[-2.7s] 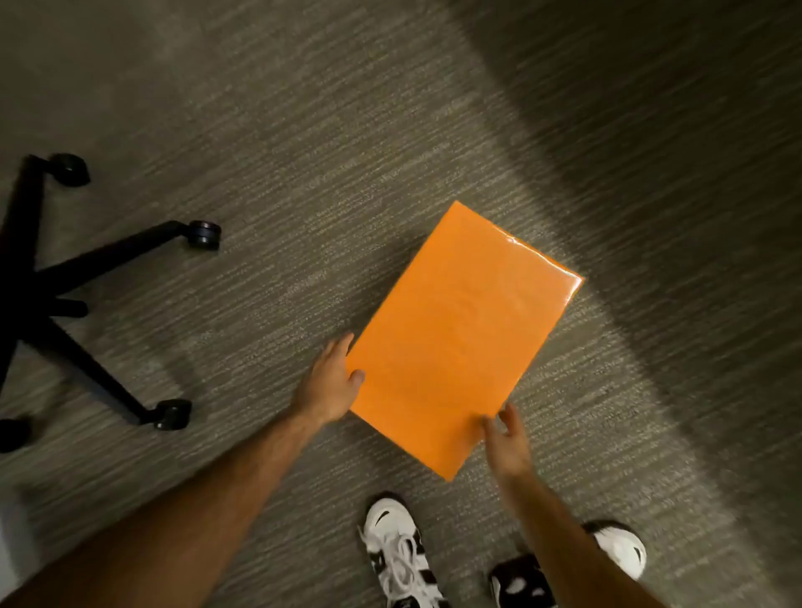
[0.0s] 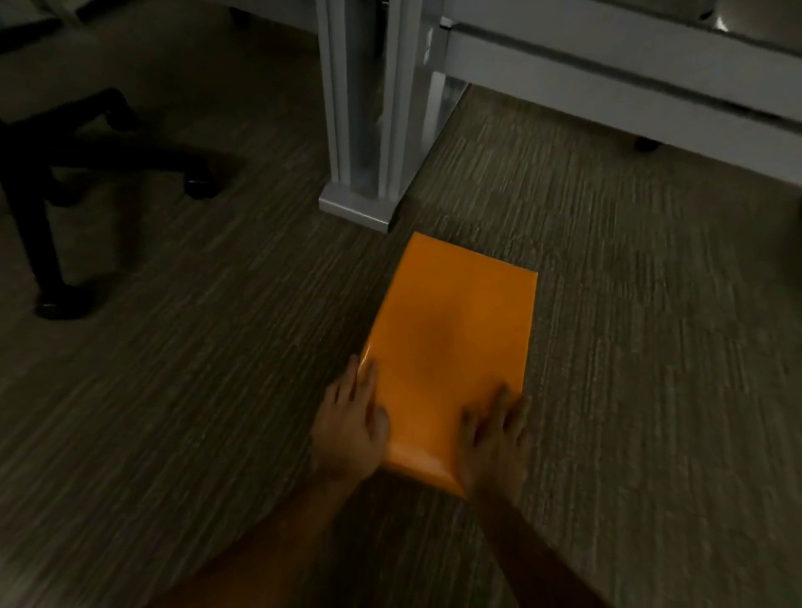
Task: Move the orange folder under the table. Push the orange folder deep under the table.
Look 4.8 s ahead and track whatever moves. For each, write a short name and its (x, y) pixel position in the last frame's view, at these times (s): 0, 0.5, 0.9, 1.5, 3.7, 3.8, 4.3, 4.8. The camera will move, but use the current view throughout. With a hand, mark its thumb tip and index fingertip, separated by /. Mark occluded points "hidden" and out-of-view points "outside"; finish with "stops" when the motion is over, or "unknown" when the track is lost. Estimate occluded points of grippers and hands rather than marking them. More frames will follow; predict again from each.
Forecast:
orange box-like folder: (449, 351) (449, 347) (459, 317) (468, 256) (445, 213) stops
left hand: (385, 408)/(371, 363) (409, 458)/(405, 381) (418, 412)/(415, 345) (433, 321)/(429, 271) (407, 256)/(387, 212) (405, 253)/(386, 211) (403, 251)/(391, 216) (406, 270)/(393, 220)
right hand: (462, 412)/(500, 387) (409, 485)/(443, 408) (418, 439)/(452, 369) (434, 347)/(463, 287) (439, 272)/(491, 244) (438, 275)/(492, 243) (441, 270)/(484, 242) (438, 290)/(454, 253)

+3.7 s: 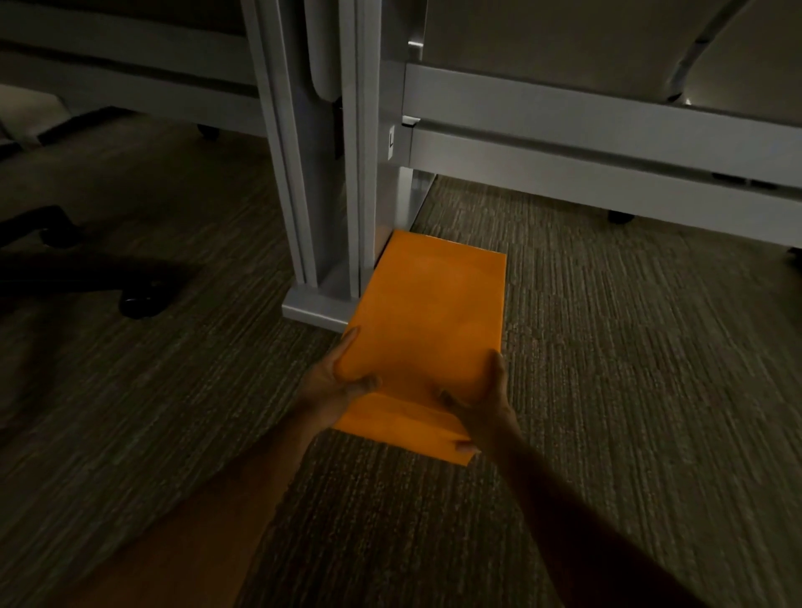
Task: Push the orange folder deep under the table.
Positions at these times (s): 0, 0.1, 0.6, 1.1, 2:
left hand: (388, 379)/(359, 325) (385, 377)/(357, 323) (383, 373)/(364, 328) (389, 397)/(367, 331) (389, 393)/(402, 350)
right hand: (432, 396)/(491, 350) (431, 400)/(492, 350) (434, 394)/(483, 349) (433, 421)/(447, 369) (433, 416)/(448, 362)

